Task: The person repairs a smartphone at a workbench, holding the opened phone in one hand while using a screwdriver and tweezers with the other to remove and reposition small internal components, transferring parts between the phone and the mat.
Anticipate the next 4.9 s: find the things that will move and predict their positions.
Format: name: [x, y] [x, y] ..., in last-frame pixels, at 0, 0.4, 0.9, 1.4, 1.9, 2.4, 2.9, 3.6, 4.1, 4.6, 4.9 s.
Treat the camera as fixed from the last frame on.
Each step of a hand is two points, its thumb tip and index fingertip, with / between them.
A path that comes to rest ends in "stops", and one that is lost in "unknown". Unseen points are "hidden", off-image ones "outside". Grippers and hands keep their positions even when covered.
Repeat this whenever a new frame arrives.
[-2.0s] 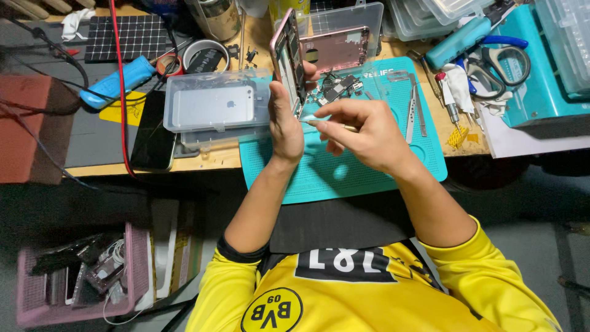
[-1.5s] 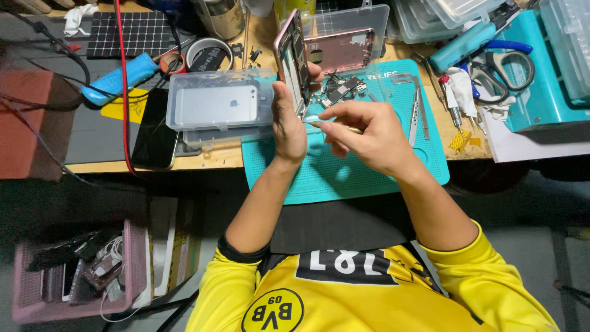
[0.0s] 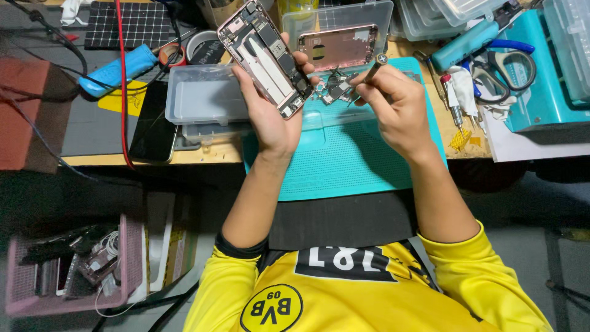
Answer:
opened rose-gold smartphone: [265, 58] [251, 59] [235, 53] [235, 57] [233, 47] [282, 67] [266, 51] [258, 49] stops
gold precision screwdriver: [369, 77] [347, 70] [301, 102] [293, 108] [294, 110] [312, 110] [302, 116] [301, 120] [304, 122] stops
left hand: [233, 69]/[283, 35] [218, 67]/[271, 37] [201, 59]/[253, 30] [201, 60]/[253, 33] [215, 82]/[251, 46] [259, 113]/[277, 48] [242, 92]/[268, 40] [237, 87]/[267, 44] [231, 83]/[273, 54] [234, 83]/[275, 57] [234, 81]/[278, 58]
right hand: [363, 86]/[357, 86] [340, 83]/[336, 82] [292, 108]/[297, 94] [278, 111]/[286, 98] [285, 109]/[286, 107] [293, 115]/[290, 118] [287, 116]/[283, 116] [289, 117]/[284, 121] [289, 121]/[284, 114] stops

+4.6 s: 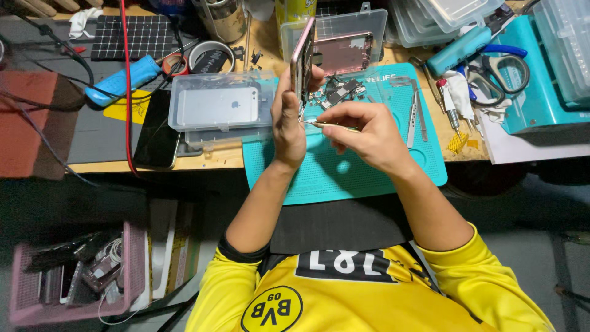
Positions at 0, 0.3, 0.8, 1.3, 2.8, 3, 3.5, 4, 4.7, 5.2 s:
opened rose-gold smartphone: [302, 66] [304, 66] [308, 67] [302, 66] [269, 71] [271, 69] [278, 68] stops
gold precision screwdriver: [339, 127] [342, 128] [345, 131] [339, 129] [366, 113] [385, 89] [379, 105] [363, 109] [364, 91] [351, 112]
left hand: [285, 96]/[313, 71] [287, 94]/[317, 72] [291, 97]/[320, 72] [285, 95]/[316, 71] [234, 76]/[283, 45] [241, 75]/[288, 44] [250, 73]/[296, 51] [251, 79]/[292, 54] [249, 78]/[290, 50] [250, 75]/[297, 47]
right hand: [326, 127]/[320, 121] [329, 128]/[324, 123] [332, 128]/[327, 126] [330, 127]/[322, 125] [361, 113]/[350, 96] [366, 97]/[359, 88] [362, 111]/[364, 102] [348, 112]/[355, 104] [355, 89]/[354, 93] [337, 115]/[342, 105]

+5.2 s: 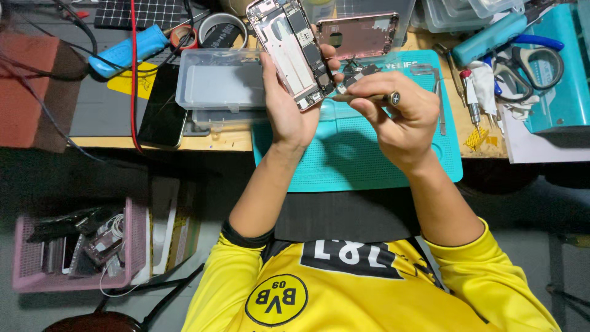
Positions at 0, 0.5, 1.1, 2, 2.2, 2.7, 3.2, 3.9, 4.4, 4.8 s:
opened rose-gold smartphone: [290, 50] [292, 50] [291, 52] [356, 63] [361, 64] [356, 64] [335, 46] stops
gold precision screwdriver: [364, 98] [366, 99] [369, 100] [364, 109] [367, 108] [367, 109] [357, 108] stops
left hand: [262, 53]/[312, 27] [263, 54]/[312, 28] [263, 56]/[312, 34] [323, 112]/[330, 40] [325, 117]/[332, 41] [327, 117]/[330, 42] [310, 86]/[322, 30] [308, 87]/[327, 38] [305, 85]/[333, 47] [306, 84]/[334, 47]
right hand: [350, 100]/[356, 90] [352, 102]/[359, 93] [354, 103]/[361, 94] [353, 104]/[347, 107] [354, 105]/[349, 109] [351, 106]/[351, 111] [342, 111]/[340, 102] [344, 108]/[341, 102] [347, 106]/[339, 104] [349, 108]/[342, 102]

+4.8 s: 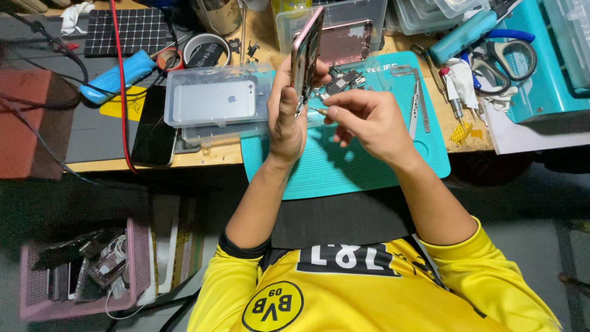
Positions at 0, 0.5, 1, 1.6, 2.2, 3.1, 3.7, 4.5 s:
opened rose-gold smartphone: [306, 57] [299, 58] [294, 59] [255, 63] [258, 63] [272, 65] [270, 63] [309, 64]
gold precision screwdriver: [341, 116] [341, 117] [338, 118] [377, 108] [374, 74] [341, 109] [342, 114] [341, 119]
left hand: [284, 94]/[310, 57] [276, 89]/[308, 61] [271, 83]/[305, 61] [228, 78]/[275, 51] [228, 75]/[273, 47] [245, 78]/[297, 57] [247, 82]/[299, 59] [291, 109]/[299, 54]
right hand: [332, 113]/[325, 108] [330, 116]/[324, 109] [335, 121]/[330, 122] [374, 103]/[363, 86] [363, 81]/[358, 79] [330, 115]/[349, 96] [333, 118]/[349, 108] [330, 121]/[323, 115]

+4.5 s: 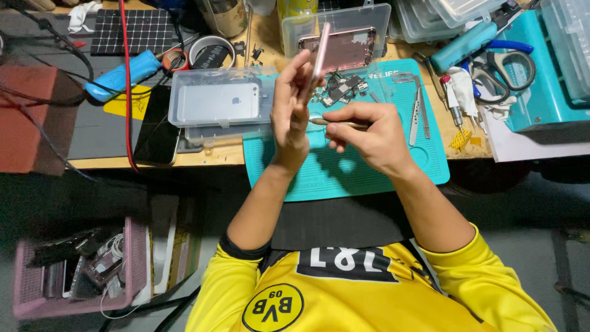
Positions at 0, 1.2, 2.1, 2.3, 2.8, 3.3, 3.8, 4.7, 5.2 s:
opened rose-gold smartphone: [313, 69] [300, 63] [297, 62] [296, 62] [291, 63] [282, 63] [268, 65] [270, 66] [275, 68]
gold precision screwdriver: [343, 123] [340, 123] [340, 123] [341, 122] [339, 122] [346, 123] [373, 97] [360, 78] [368, 85]
left hand: [295, 112]/[303, 59] [286, 97]/[299, 56] [284, 94]/[303, 60] [282, 94]/[304, 64] [274, 92]/[301, 64] [261, 86]/[303, 70] [242, 79]/[288, 60] [238, 76]/[290, 56] [243, 76]/[301, 56]
right hand: [332, 125]/[325, 119] [329, 123]/[324, 119] [333, 121]/[327, 117] [331, 123]/[325, 118] [330, 126]/[325, 118] [339, 128]/[337, 122] [367, 106]/[364, 88] [355, 81]/[354, 82] [364, 86]/[362, 83]

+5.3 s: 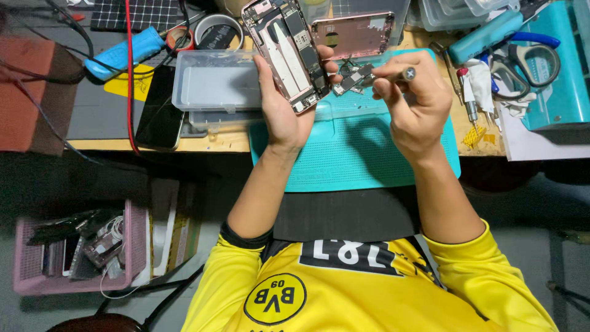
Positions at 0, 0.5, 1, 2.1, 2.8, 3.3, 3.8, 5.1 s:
opened rose-gold smartphone: [286, 53] [290, 55] [296, 58] [292, 59] [321, 61] [297, 55] [282, 58] [279, 57]
gold precision screwdriver: [385, 77] [375, 96] [388, 93] [369, 102] [363, 96] [364, 99] [357, 101] [373, 102]
left hand: [253, 57]/[312, 39] [257, 59]/[317, 43] [260, 57]/[323, 48] [262, 66]/[323, 59] [320, 106]/[325, 47] [285, 91]/[318, 41] [256, 79]/[305, 31] [246, 73]/[299, 33]
right hand: [379, 77]/[378, 72] [372, 98]/[375, 89] [390, 91]/[391, 88] [365, 102]/[371, 97] [353, 94]/[349, 89] [357, 97]/[357, 91] [354, 104]/[355, 98] [368, 102]/[370, 97]

